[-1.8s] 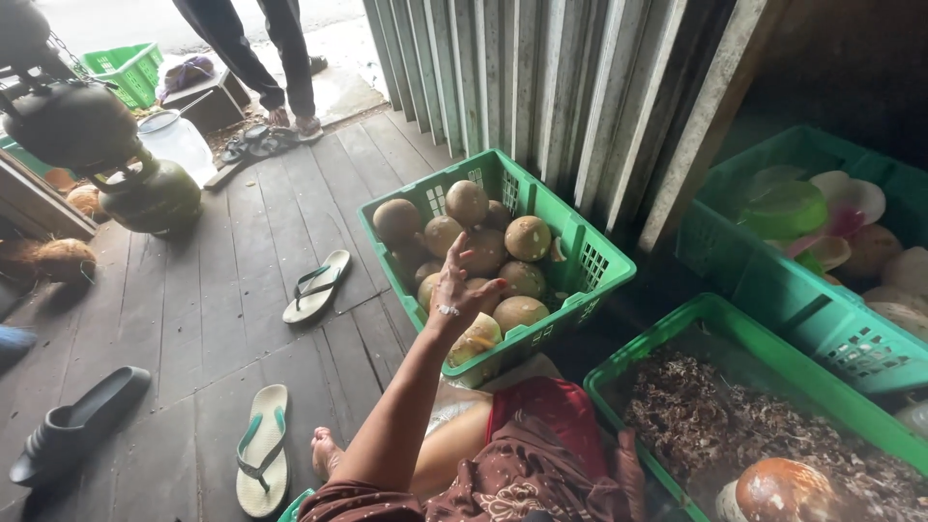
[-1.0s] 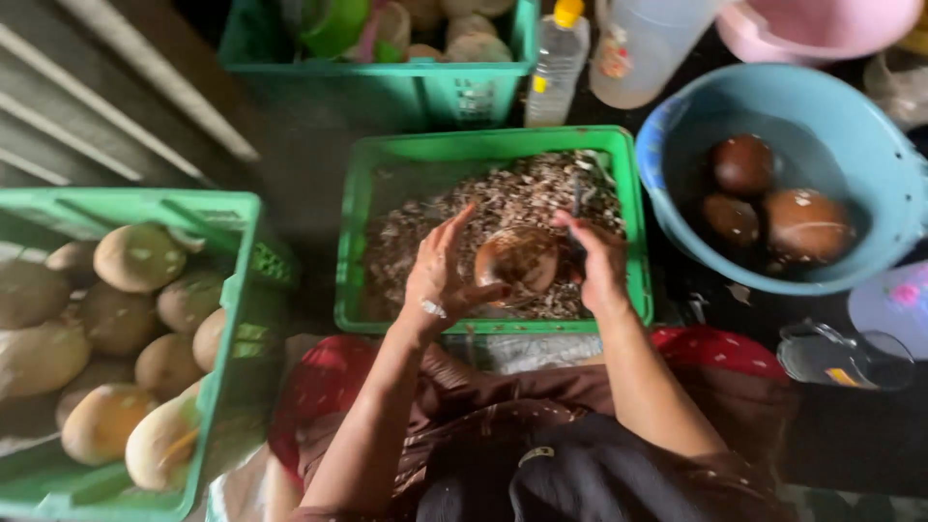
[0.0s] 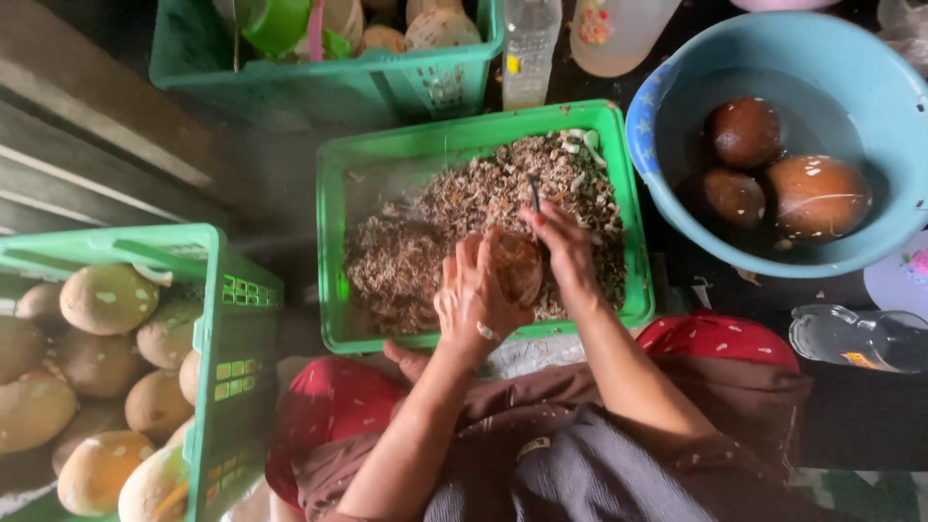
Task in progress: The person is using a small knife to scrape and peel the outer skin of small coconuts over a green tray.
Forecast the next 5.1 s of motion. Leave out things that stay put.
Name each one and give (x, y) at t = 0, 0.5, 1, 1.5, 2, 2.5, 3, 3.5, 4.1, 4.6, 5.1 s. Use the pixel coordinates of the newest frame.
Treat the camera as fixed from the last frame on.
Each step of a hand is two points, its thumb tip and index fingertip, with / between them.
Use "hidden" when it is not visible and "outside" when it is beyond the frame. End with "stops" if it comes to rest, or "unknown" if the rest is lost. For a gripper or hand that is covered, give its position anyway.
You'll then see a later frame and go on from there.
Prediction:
small dark peeling knife: (536, 207) (463, 294) (522, 204) (533, 210) (523, 210) (465, 264) (535, 209) (531, 206) (511, 228) (495, 247) (537, 204)
left hand: (521, 313)/(496, 228) (522, 292)/(496, 230) (511, 316)/(501, 229) (519, 317)/(516, 234) (525, 308)/(504, 225) (514, 290)/(502, 236) (537, 319)/(512, 217) (520, 316)/(500, 233) (519, 310)/(492, 233) (519, 280)/(508, 226) (525, 304)/(506, 226)
right hand: (533, 215)/(520, 206) (480, 299)/(475, 272) (526, 219)/(514, 212) (516, 221)/(506, 218) (519, 219)/(509, 209) (479, 274)/(475, 249) (530, 222)/(526, 219) (526, 220)/(509, 214) (505, 245)/(506, 259) (504, 257)/(500, 242) (532, 217)/(522, 206)

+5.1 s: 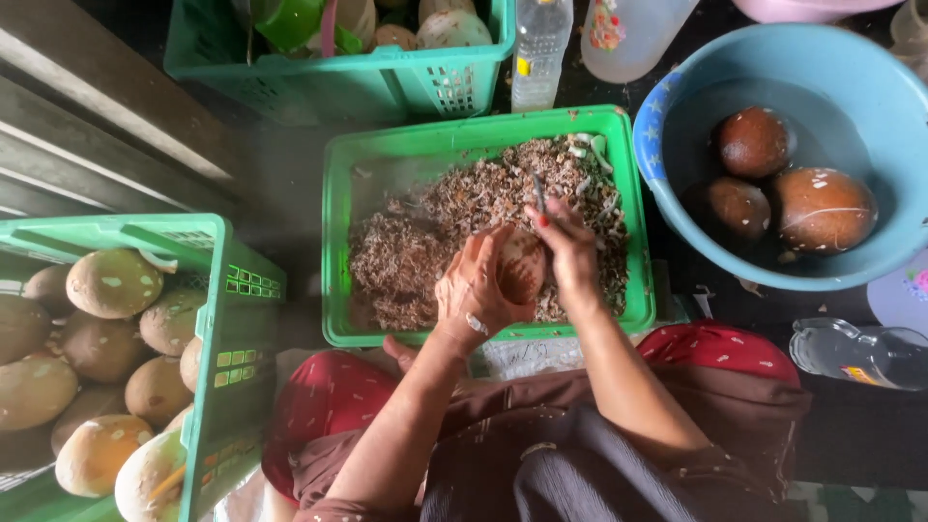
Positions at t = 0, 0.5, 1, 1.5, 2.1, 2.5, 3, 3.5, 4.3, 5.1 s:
partly peeled coconut: (515, 265) (521, 266) (517, 261) (517, 261) (518, 257) (519, 250) (517, 252) (534, 261) (512, 267) (512, 264)
left hand: (527, 302)/(510, 225) (528, 309)/(514, 234) (529, 302)/(502, 241) (525, 307)/(504, 228) (529, 291)/(499, 229) (538, 295)/(507, 223) (535, 296)/(503, 225) (535, 306)/(525, 237) (535, 301)/(515, 225) (521, 298)/(516, 223)
right hand: (536, 216)/(526, 206) (527, 220)/(527, 215) (528, 219)/(522, 216) (537, 218)/(529, 213) (530, 221)/(518, 217) (536, 216)/(525, 213) (531, 218)/(522, 215) (557, 215)/(547, 209) (526, 234)/(519, 221) (519, 231)/(516, 237)

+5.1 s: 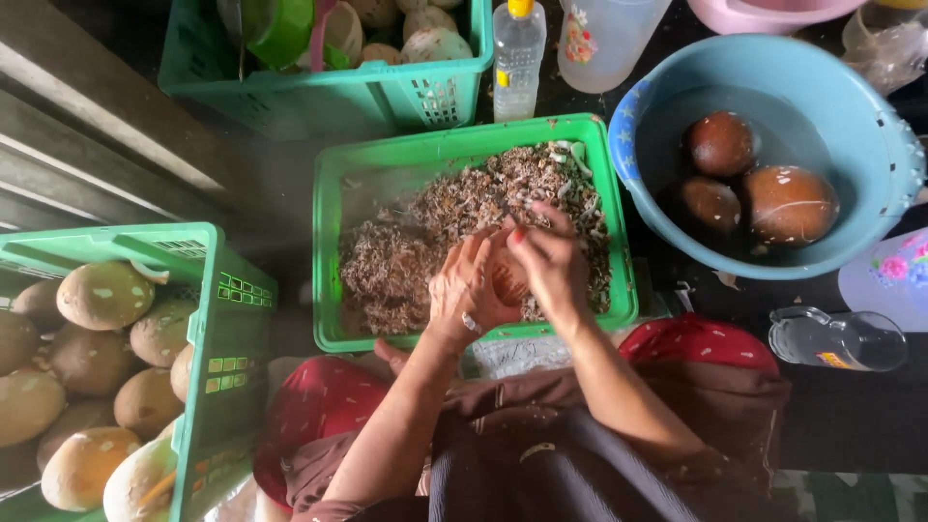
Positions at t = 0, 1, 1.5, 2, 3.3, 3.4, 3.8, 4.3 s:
small dark peeling knife: hidden (529, 209) (505, 234) (528, 212) (537, 216) (525, 233) (542, 213) hidden
left hand: (513, 305)/(507, 231) (533, 304)/(499, 233) (540, 300)/(499, 209) (524, 297)/(512, 225) (526, 299)/(508, 227) (528, 299)/(506, 228) (523, 305)/(511, 239) (533, 290)/(502, 229)
right hand: (510, 238)/(507, 244) (523, 224)/(518, 217) (509, 252)/(504, 236) (527, 220)/(518, 208) (529, 238)/(523, 223) (521, 252)/(518, 234) (534, 222)/(523, 218) (514, 226)/(519, 213)

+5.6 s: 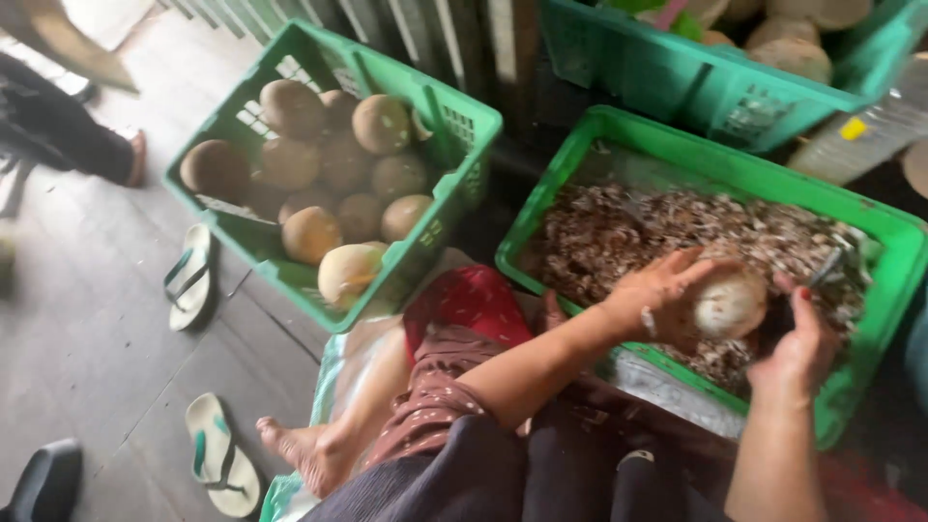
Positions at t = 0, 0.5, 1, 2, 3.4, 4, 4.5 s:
small dark peeling knife: (818, 276) (794, 268) (794, 263) (789, 268) stops
left hand: (691, 340)/(736, 263) (714, 342)/(729, 253) (715, 341)/(727, 248) (717, 340)/(728, 250) (717, 345)/(728, 257) (714, 343)/(726, 253) (722, 345)/(729, 254)
right hand: (802, 295)/(787, 279) (789, 285)/(768, 274) (787, 280)/(768, 270) (780, 281)/(764, 269) stops

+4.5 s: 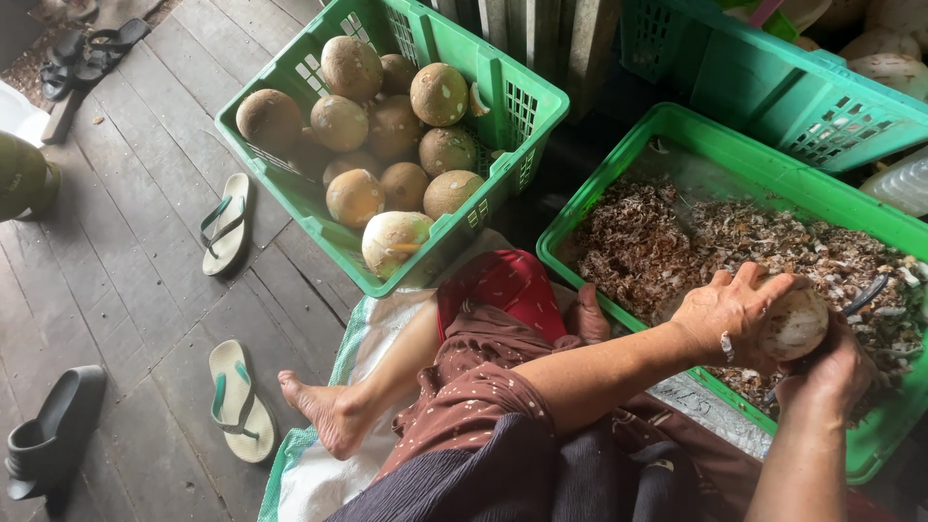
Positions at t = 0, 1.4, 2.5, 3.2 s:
partly peeled coconut: (790, 320) (784, 320) (794, 329) (755, 289)
small dark peeling knife: (857, 302) (853, 298) (870, 342) hidden
left hand: (768, 373)/(796, 280) (755, 368)/(795, 281) (761, 376)/(816, 288) (733, 328)/(773, 248)
right hand: (840, 316)/(829, 300) (831, 315)/(821, 299) (842, 318)/(824, 308) outside

